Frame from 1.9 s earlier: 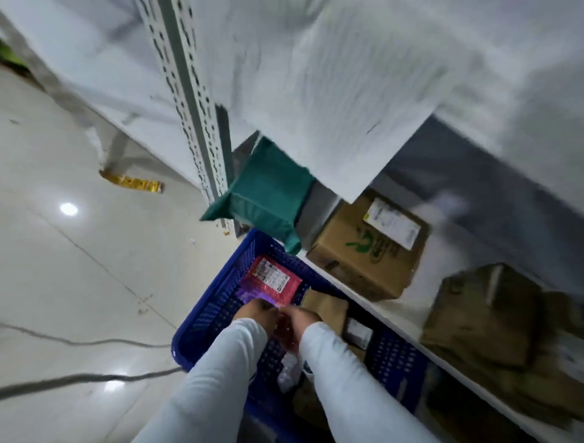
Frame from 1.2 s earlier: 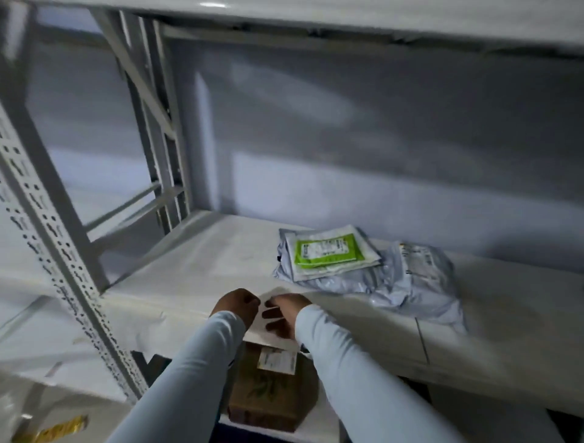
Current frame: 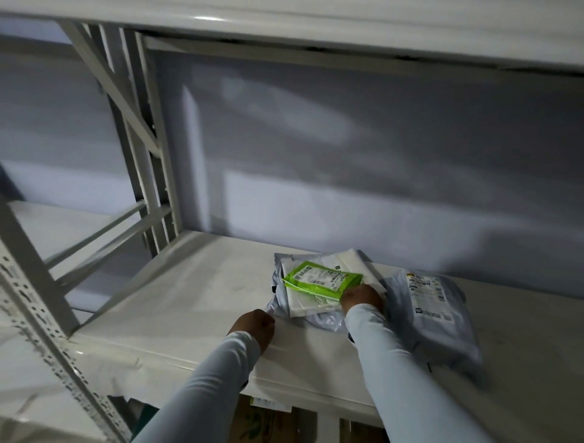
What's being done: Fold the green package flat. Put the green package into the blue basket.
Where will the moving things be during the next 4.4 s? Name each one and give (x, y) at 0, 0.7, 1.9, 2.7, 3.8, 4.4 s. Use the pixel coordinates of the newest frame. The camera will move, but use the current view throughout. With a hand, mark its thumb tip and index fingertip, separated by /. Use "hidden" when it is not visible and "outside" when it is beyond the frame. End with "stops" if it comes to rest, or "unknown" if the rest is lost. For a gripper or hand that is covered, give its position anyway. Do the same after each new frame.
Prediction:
small bright green package: (321, 279) (314, 362) (311, 361) (315, 361) (308, 367) outside
left hand: (271, 321)/(271, 318) (303, 365)/(297, 334) (303, 364)/(291, 334) (295, 368)/(284, 333) (301, 378)/(266, 339) outside
right hand: (353, 289)/(356, 291) (344, 388)/(358, 397) (326, 363)/(342, 340) (299, 365)/(293, 355) (332, 378)/(357, 348) outside/(249, 434)

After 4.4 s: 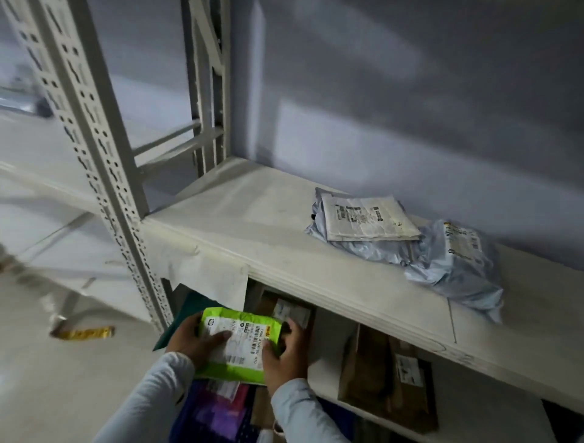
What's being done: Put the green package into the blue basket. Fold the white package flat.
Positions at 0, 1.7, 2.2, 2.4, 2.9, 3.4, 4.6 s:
small bright green package: (239, 345) (240, 409) (240, 409) (240, 409) (240, 409) hidden hidden
left hand: (234, 335)/(213, 322) (189, 415)/(181, 397) (200, 432)/(201, 430) (207, 425)/(207, 426) (260, 344)/(258, 343) (329, 279)/(333, 282) (326, 237)/(347, 219)
right hand: (264, 342)/(284, 318) (253, 409)/(263, 410) (246, 442)/outside (250, 442)/outside (288, 337)/(288, 344) (357, 286)/(347, 294) (387, 254)/(368, 267)

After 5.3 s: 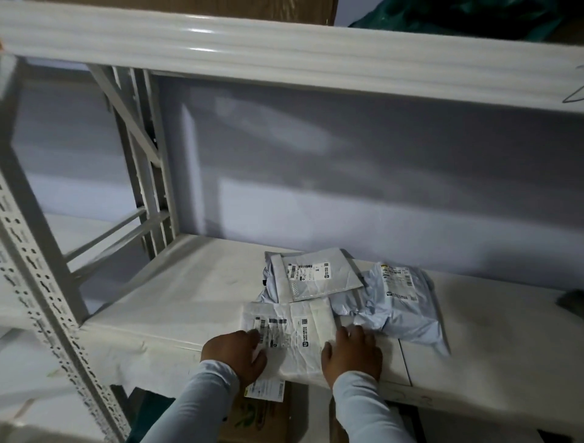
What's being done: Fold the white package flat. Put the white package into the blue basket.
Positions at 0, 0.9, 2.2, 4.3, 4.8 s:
white padded mailer: (288, 338) (285, 340) (261, 373) hidden outside
left hand: (267, 349)/(255, 341) (282, 326)/(277, 301) (210, 375)/(214, 371) unknown
right hand: (325, 355)/(338, 345) (282, 341)/(278, 325) (295, 399)/(305, 382) unknown

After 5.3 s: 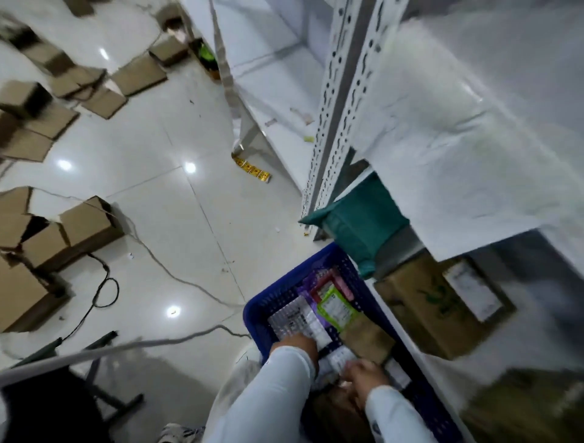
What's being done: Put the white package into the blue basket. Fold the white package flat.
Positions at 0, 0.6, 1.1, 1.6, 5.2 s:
grayish-white flat mailer: outside outside outside outside (309, 328)
left hand: (311, 365)/(309, 344) outside outside outside (297, 325)/(294, 308)
right hand: (344, 369)/(339, 374) outside outside outside (312, 363)/(311, 364)

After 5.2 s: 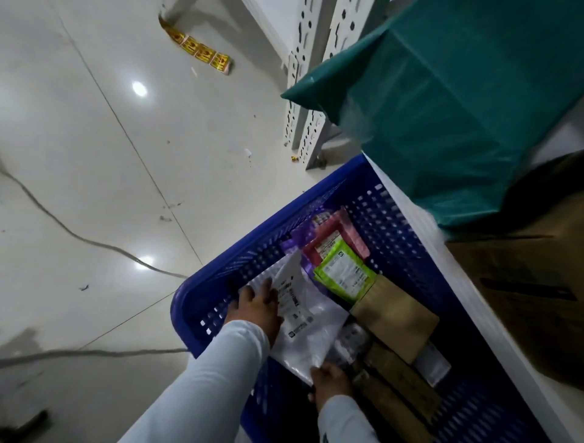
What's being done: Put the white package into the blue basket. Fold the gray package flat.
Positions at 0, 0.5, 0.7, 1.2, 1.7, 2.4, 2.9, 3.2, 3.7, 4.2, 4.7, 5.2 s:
left hand: (281, 315)/(276, 285) (288, 326)/(272, 292) (301, 343)/(281, 300) unknown
right hand: (310, 373)/(307, 372) (346, 437)/(340, 430) (396, 371)/(393, 356) unknown

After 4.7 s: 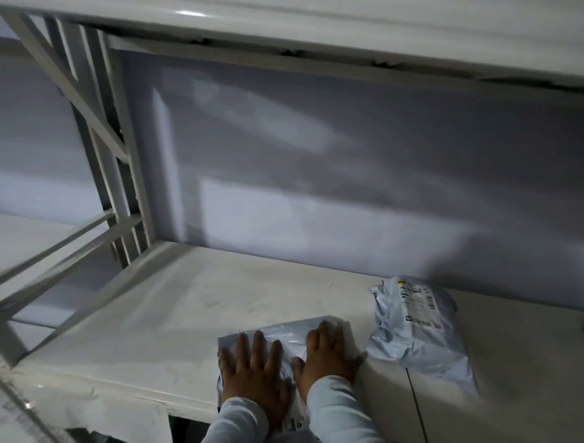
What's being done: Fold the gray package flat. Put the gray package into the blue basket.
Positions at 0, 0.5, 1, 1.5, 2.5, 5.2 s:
gray plastic mailer bag: (287, 375) (287, 382) (281, 391) (290, 397) outside outside
left hand: (290, 377)/(276, 335) (297, 376)/(282, 335) (256, 363)/(263, 329) (258, 360)/(262, 330) outside/(215, 430) outside
right hand: (295, 353)/(310, 324) (290, 349)/(285, 322) (276, 357)/(288, 329) (286, 407)/(306, 370) outside/(237, 434) outside

